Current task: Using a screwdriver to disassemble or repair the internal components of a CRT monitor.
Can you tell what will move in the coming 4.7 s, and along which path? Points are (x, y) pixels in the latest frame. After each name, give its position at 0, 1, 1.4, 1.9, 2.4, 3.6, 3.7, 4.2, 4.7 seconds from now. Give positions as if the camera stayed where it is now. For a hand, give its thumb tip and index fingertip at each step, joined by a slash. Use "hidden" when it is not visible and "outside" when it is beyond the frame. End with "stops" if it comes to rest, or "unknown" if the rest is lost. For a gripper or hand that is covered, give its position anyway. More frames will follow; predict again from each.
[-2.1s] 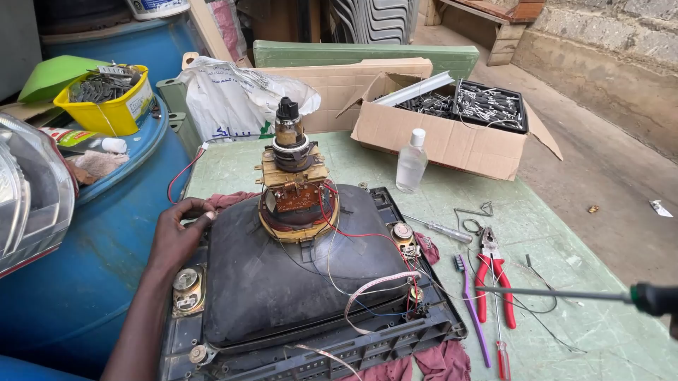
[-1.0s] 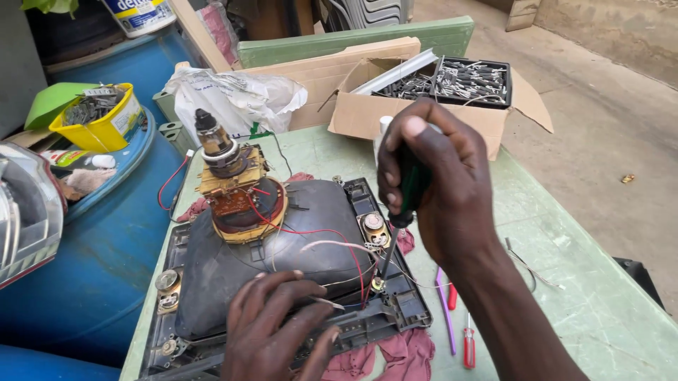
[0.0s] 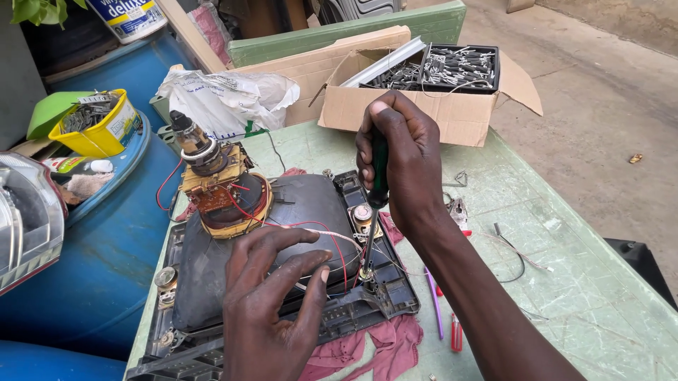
green and black screwdriver: (378, 193) (386, 184) (386, 185) (387, 185) (387, 186) (378, 217) (366, 226) (369, 209) (359, 220)
left hand: (321, 265)/(331, 257) (362, 291)/(359, 293) (362, 288)/(362, 290) (367, 281)/(355, 295) (359, 272)/(358, 273) (364, 258)/(366, 240) (370, 246)/(368, 239) (373, 233)/(375, 237) (373, 242)/(375, 246)
right hand: (373, 109)/(370, 133) (396, 97)/(389, 124) (397, 96)/(389, 123) (393, 96)/(385, 123) (390, 98)/(381, 121) (370, 166)/(356, 186) (346, 194)/(341, 199) (368, 192)/(361, 179) (327, 189)/(375, 172)

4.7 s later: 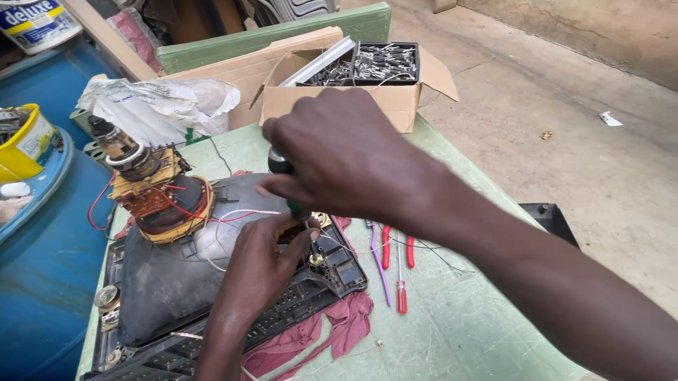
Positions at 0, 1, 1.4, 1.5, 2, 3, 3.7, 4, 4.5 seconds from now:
left hand: (315, 228)/(319, 233) (312, 229)/(302, 250) (311, 231)/(305, 252) (310, 233)/(303, 254) (315, 237)/(305, 256) (312, 232)/(308, 253) (306, 236)/(310, 251) (302, 237)/(317, 245) (316, 238)/(310, 250)
right hand: (261, 181)/(304, 161) (280, 187)/(267, 158) (267, 185)/(274, 147) (293, 177)/(279, 160) (294, 186)/(310, 166) (296, 186)/(282, 164) (254, 173)/(296, 150) (273, 180)/(285, 160) (284, 180)/(310, 158)

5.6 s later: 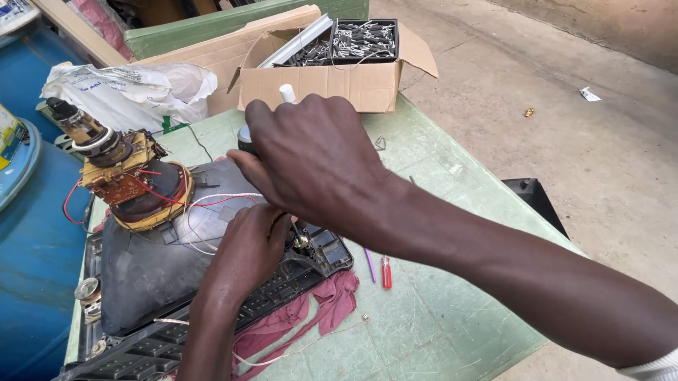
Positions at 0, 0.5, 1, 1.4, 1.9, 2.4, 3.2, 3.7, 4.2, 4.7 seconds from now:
green and black screwdriver: (248, 141) (282, 184) (287, 183) (285, 185) (283, 187) (280, 189) (279, 186) (257, 143) (276, 181) (276, 188)
left hand: (287, 215)/(292, 229) (294, 213)/(294, 233) (293, 216)/(310, 224) (291, 209)/(278, 232) (293, 208)/(288, 230) (296, 208)/(298, 227) (292, 206)/(306, 219) (293, 210)/(287, 234) (291, 211)/(307, 222) (291, 208)/(305, 220)
right hand: (230, 153)/(275, 137) (239, 153)/(277, 133) (229, 146)/(228, 156) (223, 89)/(216, 125) (226, 86)/(221, 135) (221, 97)/(204, 151) (225, 80)/(226, 143) (240, 79)/(225, 135) (205, 113)/(198, 158) (215, 118)/(220, 150)

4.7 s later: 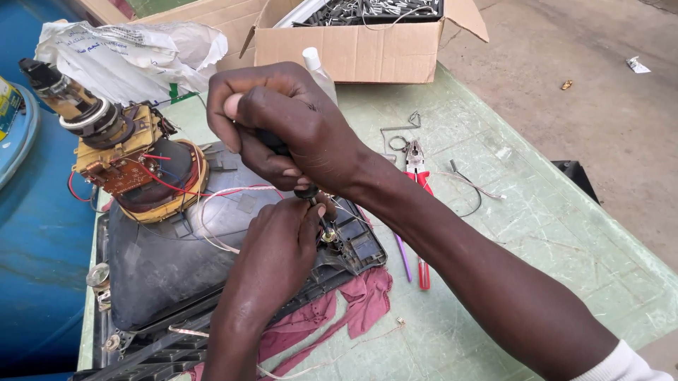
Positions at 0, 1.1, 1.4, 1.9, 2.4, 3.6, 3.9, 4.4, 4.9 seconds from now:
green and black screwdriver: (303, 189) (300, 182) (431, 78) (249, 4) (250, 25) (209, 43) (238, 59) (187, 75) (201, 66)
left hand: (317, 207)/(332, 219) (309, 207)/(314, 215) (178, 262)/(187, 217) (137, 107)/(147, 96) (256, 137)/(272, 130) (242, 130)/(266, 122) (217, 126)/(235, 110) (129, 108)/(143, 93) (225, 102)/(240, 87)
right hand: (231, 107)/(238, 149) (243, 59)/(232, 106) outside outside outside outside (196, 8)/outside (151, 52)/(129, 38) (164, 50)/(152, 17)

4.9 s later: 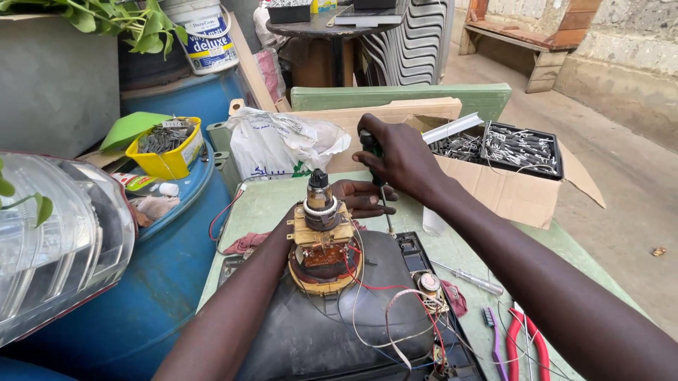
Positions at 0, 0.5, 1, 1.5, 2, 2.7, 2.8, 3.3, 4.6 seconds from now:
green and black screwdriver: (377, 175) (381, 176) (390, 180) (394, 172) (391, 170) (399, 167) (397, 171) stops
left hand: (377, 202)/(388, 192) (377, 210)/(393, 208) (369, 213)/(385, 205) (215, 137)/(246, 156) (402, 181)/(381, 163) (405, 173)/(401, 161) (405, 174)/(402, 162) (408, 173)/(408, 167) (405, 172)/(404, 168)
right hand: (357, 158)/(358, 136) (369, 156)/(362, 134) (377, 159)/(375, 148) (381, 144)/(398, 132) (390, 150)/(388, 130) (393, 139)/(407, 127) (389, 140)/(408, 130) (374, 139)/(412, 138) (381, 152)/(391, 136)

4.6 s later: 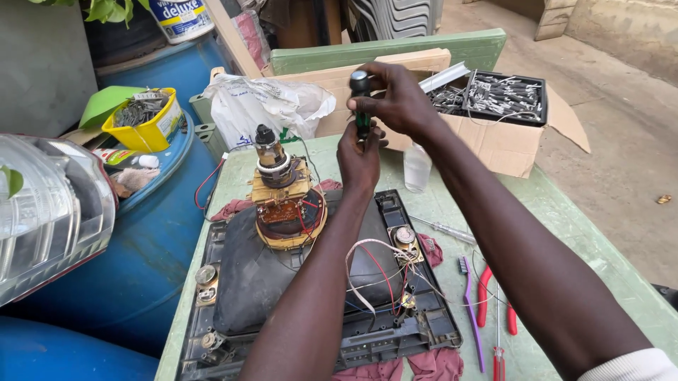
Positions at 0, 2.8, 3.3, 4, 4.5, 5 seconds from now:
green and black screwdriver: (362, 125) (358, 128) (368, 131) (373, 126) stops
left hand: (377, 127)/(377, 123) (368, 131)/(367, 133) (377, 131)/(377, 137) (386, 133)/(382, 138) (384, 135)/(382, 129) (381, 135)/(380, 125)

